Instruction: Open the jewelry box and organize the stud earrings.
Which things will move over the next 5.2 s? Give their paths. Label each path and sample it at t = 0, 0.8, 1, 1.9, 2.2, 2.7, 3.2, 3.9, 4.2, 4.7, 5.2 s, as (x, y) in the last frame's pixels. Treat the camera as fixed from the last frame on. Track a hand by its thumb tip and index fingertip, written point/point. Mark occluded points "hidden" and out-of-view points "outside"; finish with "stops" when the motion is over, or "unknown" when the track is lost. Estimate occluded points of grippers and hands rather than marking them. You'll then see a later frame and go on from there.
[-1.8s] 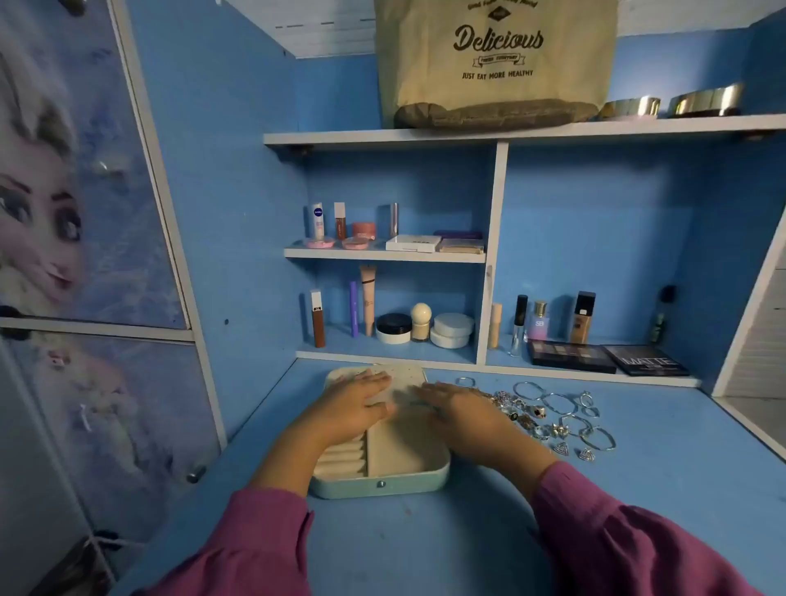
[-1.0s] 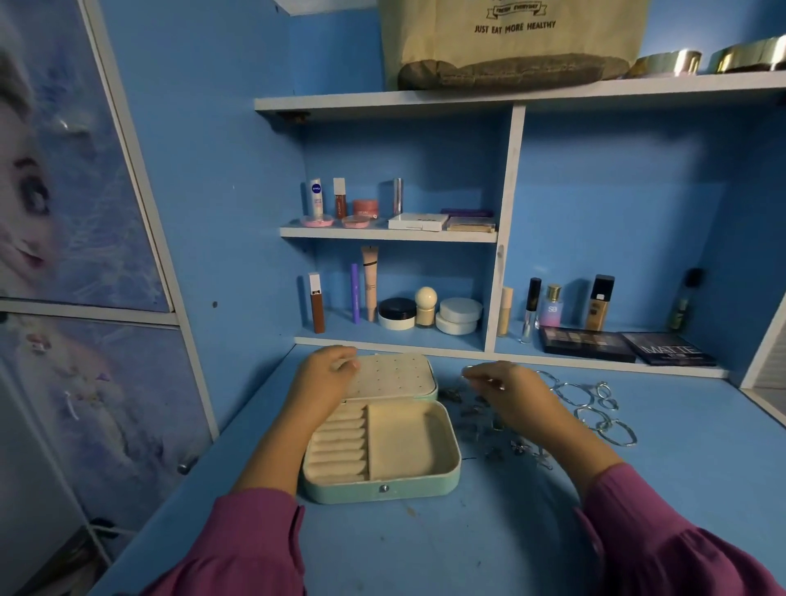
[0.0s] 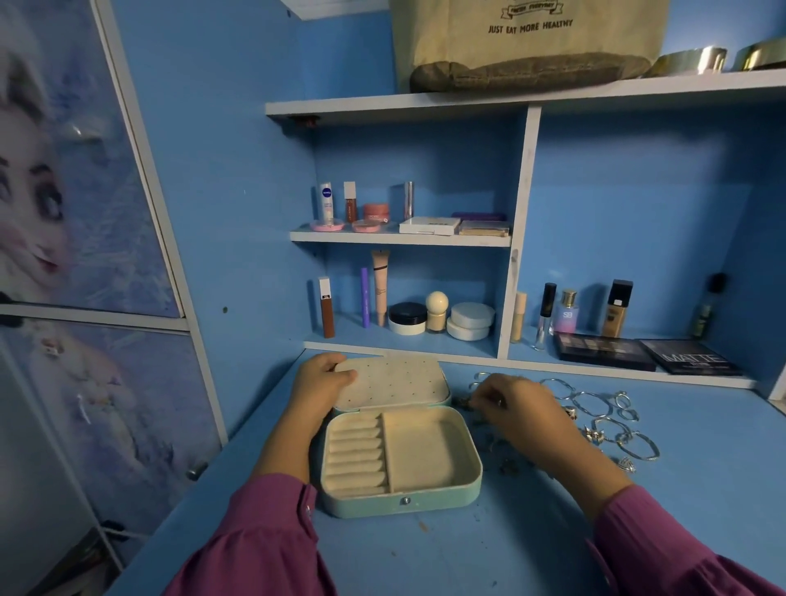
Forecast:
mint green jewelry box with perforated flap: (400, 431) (394, 422) (395, 422) (391, 421) (400, 419) (391, 410) (390, 408) (395, 421) stops
left hand: (352, 376)/(346, 358) (338, 350)/(342, 342) (337, 348)/(342, 341) (343, 343)/(347, 340) (341, 339)/(341, 339) (340, 334)/(337, 331) (318, 346)/(333, 349) (337, 417)/(345, 408) (337, 422)/(345, 412) (338, 415)/(346, 409) (341, 414)/(345, 407)
right hand: (475, 396)/(474, 400) (354, 339)/(353, 338) (354, 337)/(353, 337) (371, 344)/(365, 338) (433, 346)/(426, 342) (449, 429)/(464, 436) (443, 413)/(452, 417) (514, 452)/(506, 452) (510, 455)/(503, 455) (513, 439)/(509, 440) (385, 400)/(381, 402)

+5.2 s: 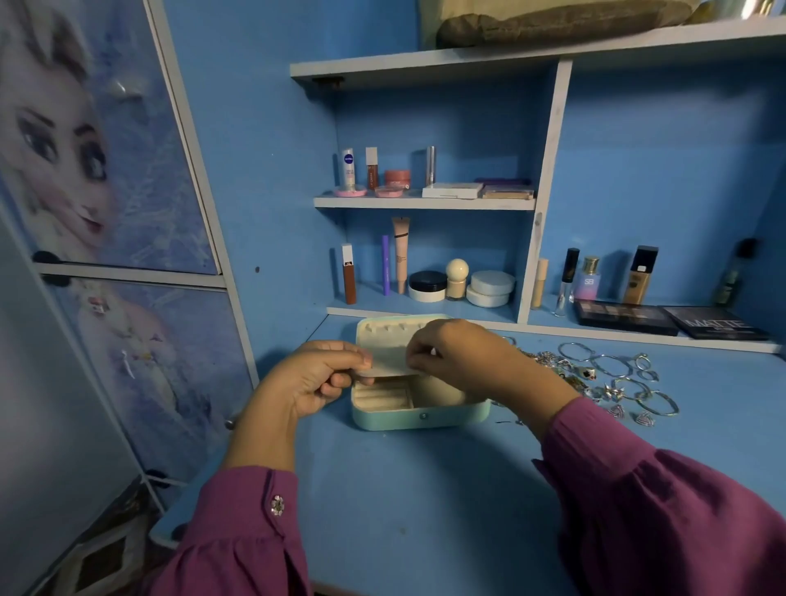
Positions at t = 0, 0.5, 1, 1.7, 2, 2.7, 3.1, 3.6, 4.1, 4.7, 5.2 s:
mint green jewelry box with perforated flap: (415, 379) (416, 381) (417, 381) (416, 381) (417, 381) (417, 382) (417, 382) (416, 384) (413, 381) (417, 362) (417, 359)
left hand: (368, 369)/(372, 363) (360, 365)/(369, 360) (361, 365)/(369, 361) (362, 365)/(368, 361) (361, 365)/(371, 361) (363, 365)/(368, 363) (361, 367)/(369, 363) (361, 370)/(370, 364) (364, 362)/(371, 356) (363, 312)/(365, 311) (371, 301)/(369, 297)
right hand: (411, 355)/(406, 358) (378, 345)/(368, 350) (376, 347)/(366, 352) (374, 351)/(365, 353) (377, 346)/(369, 351) (369, 354)/(362, 355) (369, 353)/(366, 354) (369, 356)/(363, 357) (380, 347)/(373, 351) (480, 351)/(483, 358) (473, 374)/(474, 366)

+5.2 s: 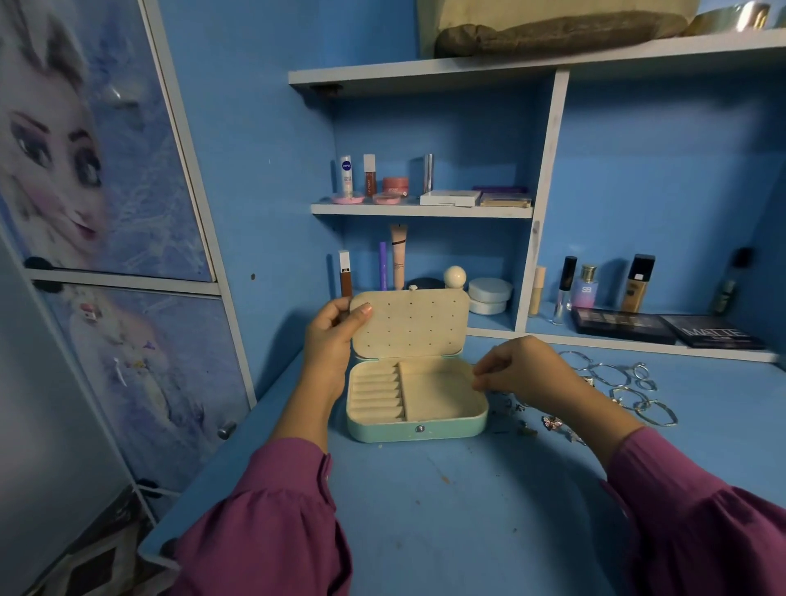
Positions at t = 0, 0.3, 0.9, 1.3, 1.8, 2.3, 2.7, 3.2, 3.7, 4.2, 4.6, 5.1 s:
mint green jewelry box with perforated flap: (414, 367) (413, 363) (411, 364) (411, 363) (411, 362) (413, 363) (413, 364) (414, 364) (414, 364) (413, 367) (413, 374) (415, 383)
small oval stud earring: (362, 310) (362, 307) (362, 301) (362, 301) (362, 301) (362, 301) (362, 301) (362, 301) (362, 301) (364, 308) (363, 325) (364, 349)
small oval stud earring: hidden hidden hidden hidden (418, 347) (364, 315) (362, 317) (366, 316) (363, 317) (363, 321) (363, 334) hidden
left hand: (368, 309)/(366, 305) (363, 307)/(363, 303) (356, 331)/(360, 318) (357, 331)/(357, 319) (356, 328)/(355, 320) (356, 327)/(358, 318) (356, 325)/(359, 317) (356, 324)/(356, 314) (354, 324)/(358, 322) (347, 322)/(358, 325) (349, 336)/(355, 333) (353, 361)/(363, 357)
right hand: (470, 383)/(472, 375) (474, 379)/(472, 376) (516, 399)/(507, 395) (497, 399)/(488, 399) (422, 344)/(419, 346) (369, 310)/(364, 318) (370, 312)/(364, 323) (370, 311)/(375, 323) (373, 312)/(371, 325) (370, 316)/(373, 330) (366, 333)/(362, 343) (463, 375)/(459, 379)

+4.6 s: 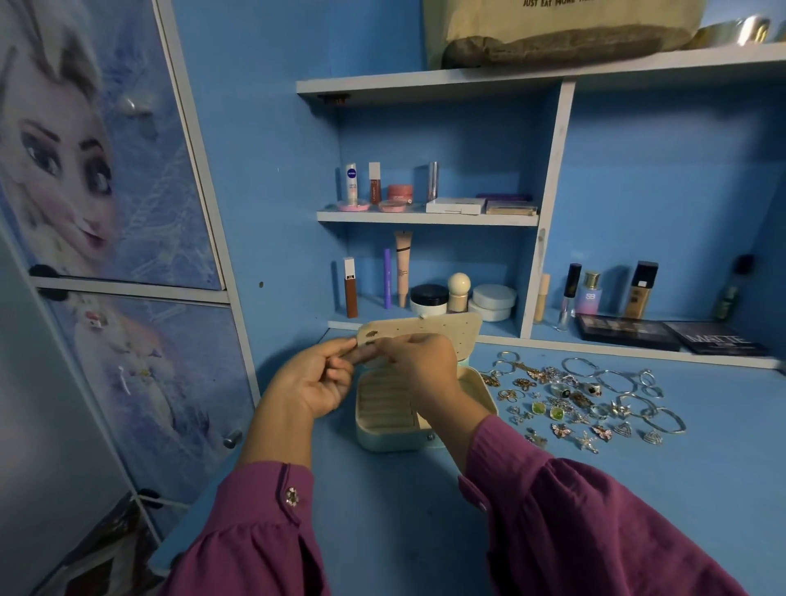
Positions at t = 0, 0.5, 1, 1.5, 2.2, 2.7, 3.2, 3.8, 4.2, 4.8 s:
small oval stud earring: (371, 333) (373, 357) (374, 382) stops
left hand: (357, 344)/(363, 341) (361, 369)/(370, 365) (364, 383)/(372, 374) (364, 387)/(371, 377) (367, 385)/(372, 377) stops
right hand: (374, 341)/(371, 351) (472, 382)/(467, 386) (535, 427)/(529, 422) (533, 436)/(519, 430) (540, 442)/(534, 435) (541, 431)/(540, 431) (545, 412)/(548, 417) (540, 413)/(534, 412) (546, 412)/(556, 424) (528, 374)/(535, 389)

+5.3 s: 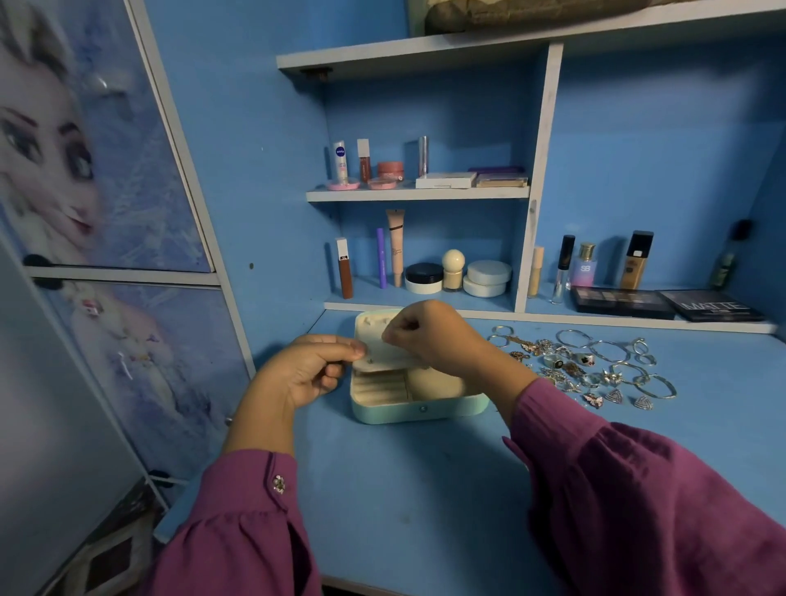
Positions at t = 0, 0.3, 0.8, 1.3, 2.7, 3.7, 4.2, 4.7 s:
mint green jewelry box with perforated flap: (414, 370) (412, 368) (412, 369) (411, 370) (414, 370) (420, 367) (419, 349) (418, 346)
left hand: (363, 358)/(366, 354) (363, 358)/(366, 353) (362, 360)/(365, 353) (360, 360)/(365, 354) (361, 361)/(365, 353) (354, 326)/(362, 328) (363, 306)/(361, 306) (364, 302)/(366, 301)
right hand: (387, 331)/(395, 345) (374, 335)/(381, 348) (372, 337)/(374, 349) (372, 343)/(375, 352) (372, 345)/(375, 349) (432, 285)/(433, 295) (478, 354)/(481, 359) (475, 359)/(478, 362)

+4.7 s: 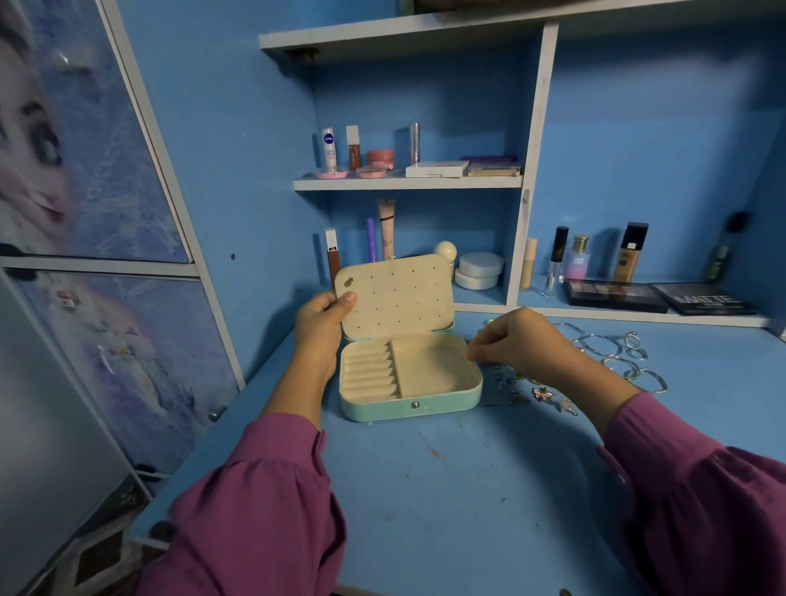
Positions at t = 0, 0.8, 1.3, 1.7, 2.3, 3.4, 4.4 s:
tiny metal stud earring: hidden hidden hidden hidden (366, 322) (355, 316) (353, 312)
left hand: (351, 295)/(354, 294) (346, 313)/(346, 307) (345, 314)/(346, 309) stops
right hand: (464, 353)/(467, 356) (493, 360)/(493, 364) (496, 361)/(487, 367) (497, 340)/(491, 348) (376, 320)/(381, 301) (360, 314)/(363, 303) (362, 308)/(368, 303)

